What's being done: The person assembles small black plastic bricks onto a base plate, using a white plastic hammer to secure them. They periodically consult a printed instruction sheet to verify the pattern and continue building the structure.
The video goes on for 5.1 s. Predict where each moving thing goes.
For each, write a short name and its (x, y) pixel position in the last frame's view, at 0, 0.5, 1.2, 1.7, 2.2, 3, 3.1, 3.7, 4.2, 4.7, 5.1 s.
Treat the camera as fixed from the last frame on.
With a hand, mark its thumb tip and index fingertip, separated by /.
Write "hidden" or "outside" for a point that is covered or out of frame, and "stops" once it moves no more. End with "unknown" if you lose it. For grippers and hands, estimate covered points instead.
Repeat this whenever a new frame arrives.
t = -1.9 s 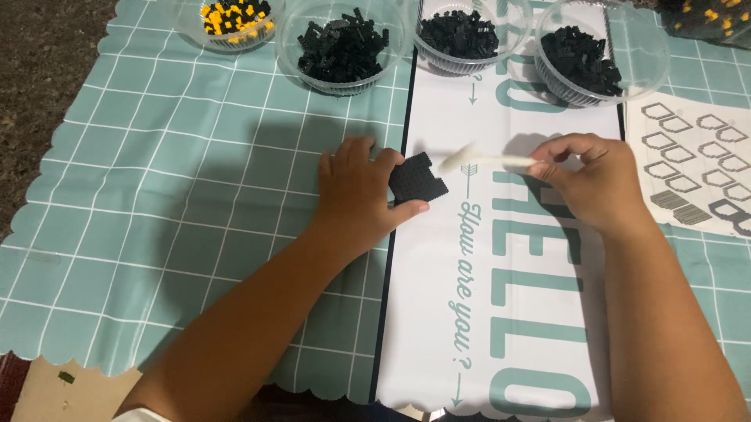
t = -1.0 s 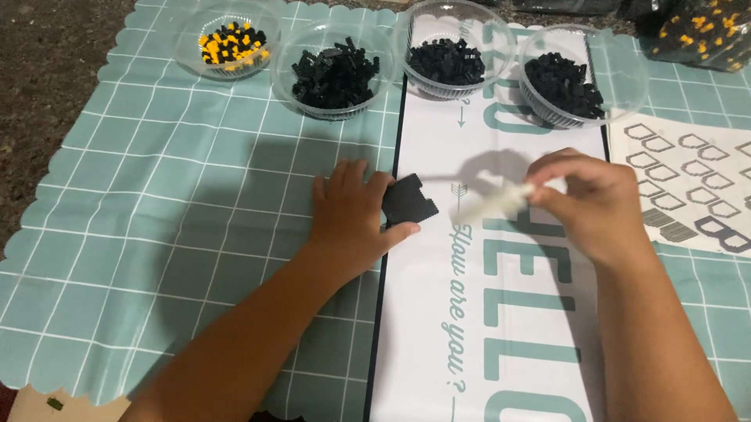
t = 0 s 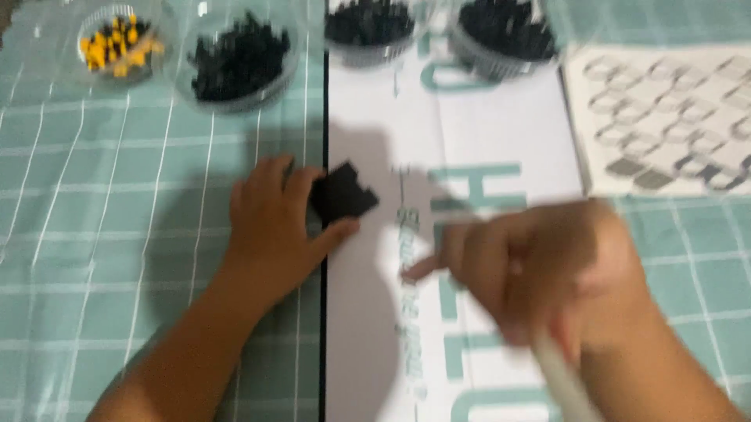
black brick base plate: (343, 196) (344, 201) (344, 203) (346, 200) (346, 195) (375, 215) (377, 214) (386, 220) (383, 221) (375, 222) (375, 227)
white plastic hammer: (563, 381) (404, 202) (425, 170) (419, 168) (432, 121) (403, 161) stops
left hand: (353, 224)/(319, 174) (351, 231)/(329, 179) (350, 232)/(323, 179) (349, 229)/(319, 177) (341, 211)/(326, 174) (370, 220)/(377, 201) (368, 215)/(381, 201) (377, 228)/(386, 212) (370, 233)/(381, 222) (313, 185)/(382, 197) (319, 182)/(385, 198)
right hand: (569, 355)/(517, 336) (445, 180)/(447, 170) (464, 157)/(469, 144) (460, 164)/(461, 153) (484, 140)/(474, 131) (411, 200)/(405, 201) (414, 195)/(406, 193) (422, 194)/(416, 195) (418, 195)/(411, 197) (407, 193)/(403, 191) (406, 193)/(405, 205)

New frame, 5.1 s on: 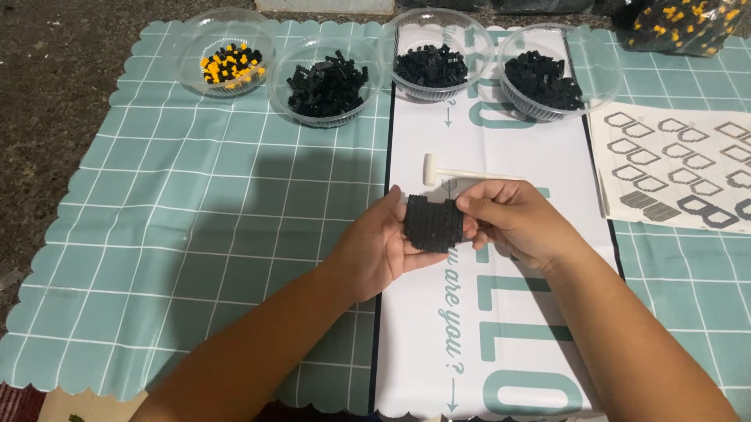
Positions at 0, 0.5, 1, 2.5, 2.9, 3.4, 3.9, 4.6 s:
black brick base plate: (433, 224) (436, 221) (441, 218) (415, 233) (414, 234) (412, 236) stops
white plastic hammer: (465, 173) (465, 173) (469, 175) (457, 184) (468, 206) (495, 169) (483, 183) (483, 183)
left hand: (396, 183)/(441, 203) (431, 214)/(444, 212) (429, 238)/(432, 183) (407, 260)/(406, 196) (404, 259)/(400, 182) (412, 262)/(406, 180) (397, 261)/(397, 200) (395, 263)/(395, 217)
right hand: (459, 200)/(455, 211) (462, 206)/(460, 204) (507, 192)/(511, 169) (495, 187)/(494, 181) (501, 198)/(502, 192) (531, 169)/(531, 173) (431, 138)/(439, 132) (326, 87)/(324, 82)

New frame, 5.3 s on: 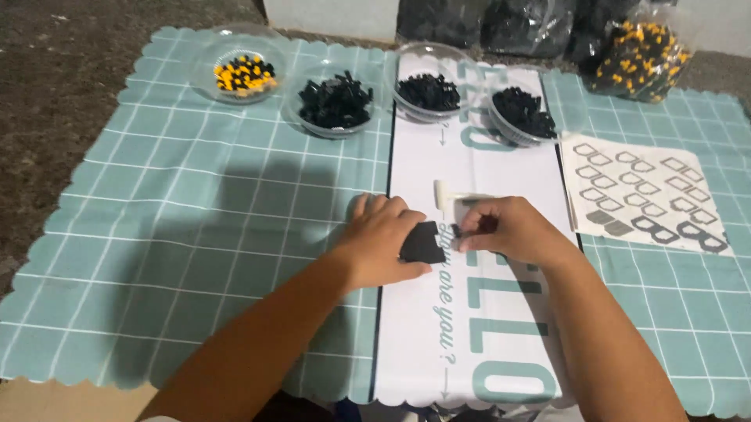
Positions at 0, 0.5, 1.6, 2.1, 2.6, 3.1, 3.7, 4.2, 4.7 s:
small black brick: (455, 231) (456, 228) (444, 239) (441, 239) (441, 238) (440, 237) hidden hidden hidden
left hand: (422, 268)/(420, 221) (418, 267)/(420, 221) (420, 269)/(422, 222) (421, 269)/(426, 227) (421, 269)/(426, 229) (422, 270)/(426, 236) (424, 270)/(430, 237) (425, 269)/(425, 244) (424, 268)/(426, 244)
right hand: (460, 250)/(463, 235) (463, 239)/(453, 220) (453, 248)/(446, 236) (450, 251)/(441, 240) (449, 248)/(441, 242) (447, 251)/(440, 249) (456, 257)/(447, 256) (456, 259)/(449, 258) (445, 247)/(445, 242)

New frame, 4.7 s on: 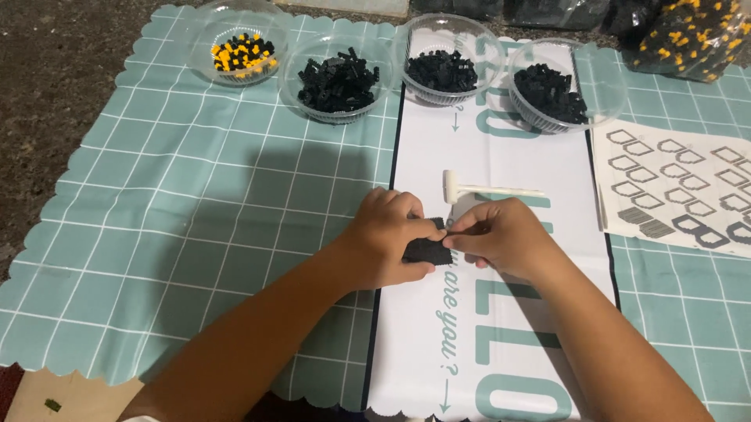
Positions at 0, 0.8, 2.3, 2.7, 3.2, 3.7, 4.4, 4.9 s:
black brick base plate: (428, 244) (434, 227) (409, 219) (411, 219) (416, 221) (421, 190) (429, 232) (429, 231)
white plastic hammer: (488, 190) (488, 190) (471, 208) (473, 213) (690, 82) (708, 98) (508, 188) (511, 198)
left hand: (427, 267)/(431, 241) (443, 245)/(447, 201) (409, 240)/(413, 194) (408, 240)/(411, 194) (412, 252)/(404, 200) (426, 220)/(392, 171) (421, 262)/(416, 214) (420, 262)/(416, 210)
right hand: (452, 245)/(453, 240) (461, 242)/(464, 230) (508, 209)/(504, 204) (511, 207)/(506, 206) (629, 139)/(619, 173) (653, 131)/(622, 147) (544, 180)/(535, 185) (538, 192)/(525, 186)

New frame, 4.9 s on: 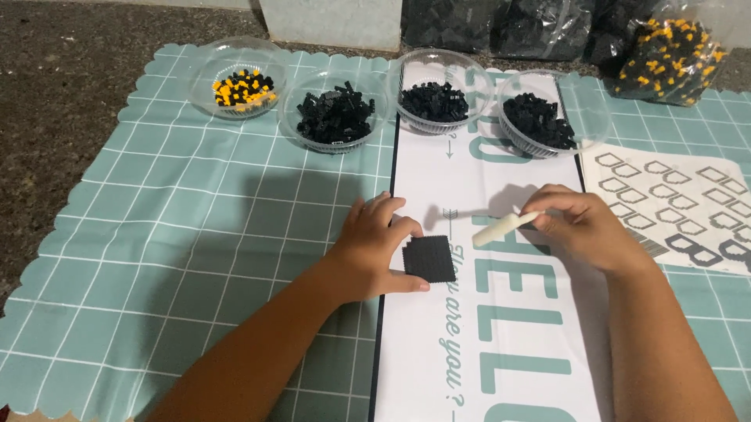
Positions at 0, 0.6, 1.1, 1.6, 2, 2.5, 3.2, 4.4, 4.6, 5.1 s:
black brick base plate: (428, 259) (429, 259) (431, 229) (431, 231) (427, 250) (426, 249) (426, 242) (442, 275) stops
white plastic hammer: (508, 224) (526, 226) (681, 155) (679, 129) (632, 155) (497, 209) (496, 189) (482, 208) stops
printed instruction sheet: (672, 206) (672, 206) (672, 206) (672, 206) (672, 206) (672, 206) (672, 206) (672, 206) (672, 206) (681, 219)
left hand: (421, 291)/(415, 239) (422, 291)/(415, 240) (432, 262)/(409, 209) (424, 258)/(406, 218) (421, 256)/(405, 216) (425, 281)/(415, 232) (422, 258)/(416, 235) (438, 310)/(428, 246) stops
right hand: (534, 218)/(520, 213) (536, 227)/(522, 221) (610, 186)/(605, 181) (616, 169)/(598, 170) (576, 185)/(569, 189) (525, 214)/(518, 208) (535, 209)/(521, 218) (705, 221)/outside (688, 231)/outside (676, 257)/outside

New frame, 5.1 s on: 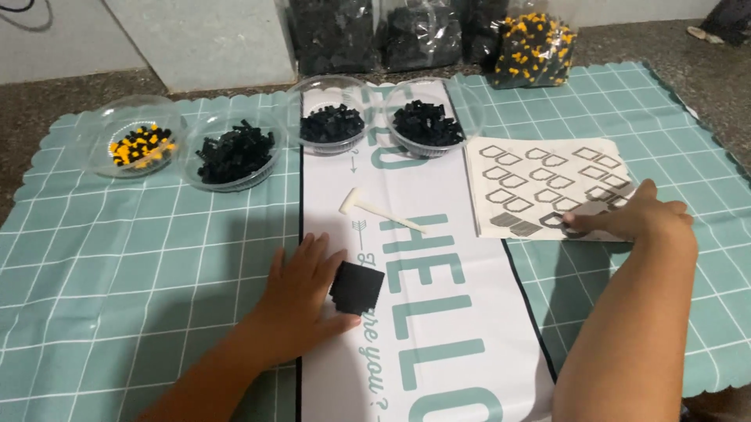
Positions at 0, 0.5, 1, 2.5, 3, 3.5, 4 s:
printed instruction sheet: (553, 188) (550, 187) (533, 238) (376, 146) (423, 155) (392, 141) (450, 107)
left hand: (356, 318)/(342, 256) (356, 318)/(342, 257) (357, 316)/(342, 252) (309, 258)/(312, 238) (323, 272)/(322, 252) (316, 262)/(315, 240) (326, 269)/(331, 241)
right hand: (562, 221)/(642, 196) (602, 203)/(625, 212) (616, 195)/(599, 194) (475, 182)/(472, 160) (363, 266)/(381, 289) (362, 237)/(372, 266) (430, 208)/(421, 223)

